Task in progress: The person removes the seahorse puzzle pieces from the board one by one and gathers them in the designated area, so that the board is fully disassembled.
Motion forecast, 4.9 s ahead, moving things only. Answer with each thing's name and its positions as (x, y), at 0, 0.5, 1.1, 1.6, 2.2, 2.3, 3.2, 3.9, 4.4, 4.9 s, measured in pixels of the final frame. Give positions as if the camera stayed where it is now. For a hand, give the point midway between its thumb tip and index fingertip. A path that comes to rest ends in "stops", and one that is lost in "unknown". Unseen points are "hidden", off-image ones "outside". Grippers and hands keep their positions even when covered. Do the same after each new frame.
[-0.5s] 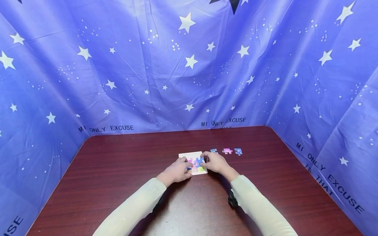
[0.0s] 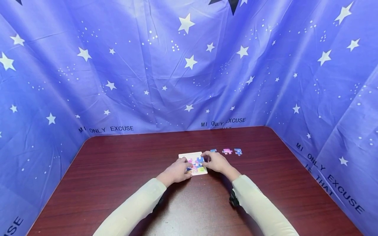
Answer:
blue puzzle piece with pink tab: (200, 161) (203, 159) (206, 159) (208, 159) (211, 159) (212, 159) (218, 159) (223, 160) (229, 160) (235, 160)
right hand: (204, 161) (206, 160) (209, 160) (212, 160) (215, 160) (216, 160) (222, 160) (228, 160) (234, 160) (240, 160)

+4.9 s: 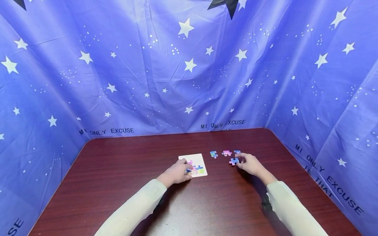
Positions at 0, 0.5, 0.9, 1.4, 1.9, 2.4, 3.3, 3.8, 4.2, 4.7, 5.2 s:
right hand: (240, 161) (244, 161) stops

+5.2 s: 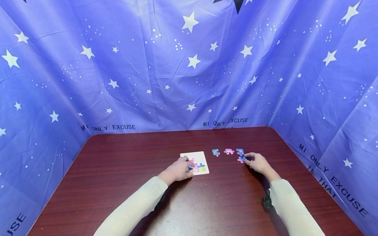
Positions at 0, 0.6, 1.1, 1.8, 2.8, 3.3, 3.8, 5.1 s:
left hand: (197, 172) (197, 172) (197, 172) (197, 172) (192, 171) (189, 168) stops
right hand: (248, 160) (248, 160) (248, 160) (248, 160) (233, 157) (221, 160) (211, 161) (200, 164)

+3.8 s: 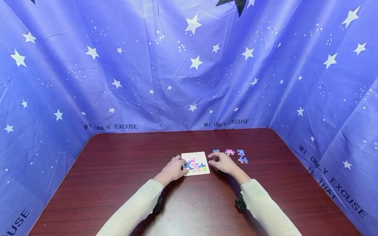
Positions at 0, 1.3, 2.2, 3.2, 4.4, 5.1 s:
right hand: (212, 161) (201, 164) (200, 166) (200, 166) (201, 164) (205, 163)

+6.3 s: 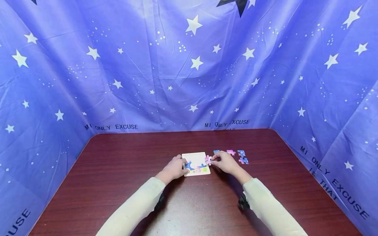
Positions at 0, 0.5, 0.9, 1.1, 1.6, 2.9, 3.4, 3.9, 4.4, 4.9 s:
pink puzzle piece: (209, 160) (212, 160) (214, 160) (215, 160) (218, 161) (224, 161) (226, 161) (228, 161) (230, 161) (233, 161)
right hand: (215, 162) (219, 163) (221, 163) (222, 163) (224, 163) (230, 164) (233, 164) (235, 164) (237, 164) (240, 165)

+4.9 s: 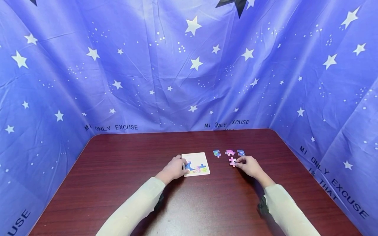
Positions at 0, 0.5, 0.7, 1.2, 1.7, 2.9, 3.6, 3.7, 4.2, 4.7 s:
right hand: (239, 165) (240, 164) (240, 164) (239, 164) (238, 164) (238, 163) (238, 163) (238, 162) (238, 162) (229, 160)

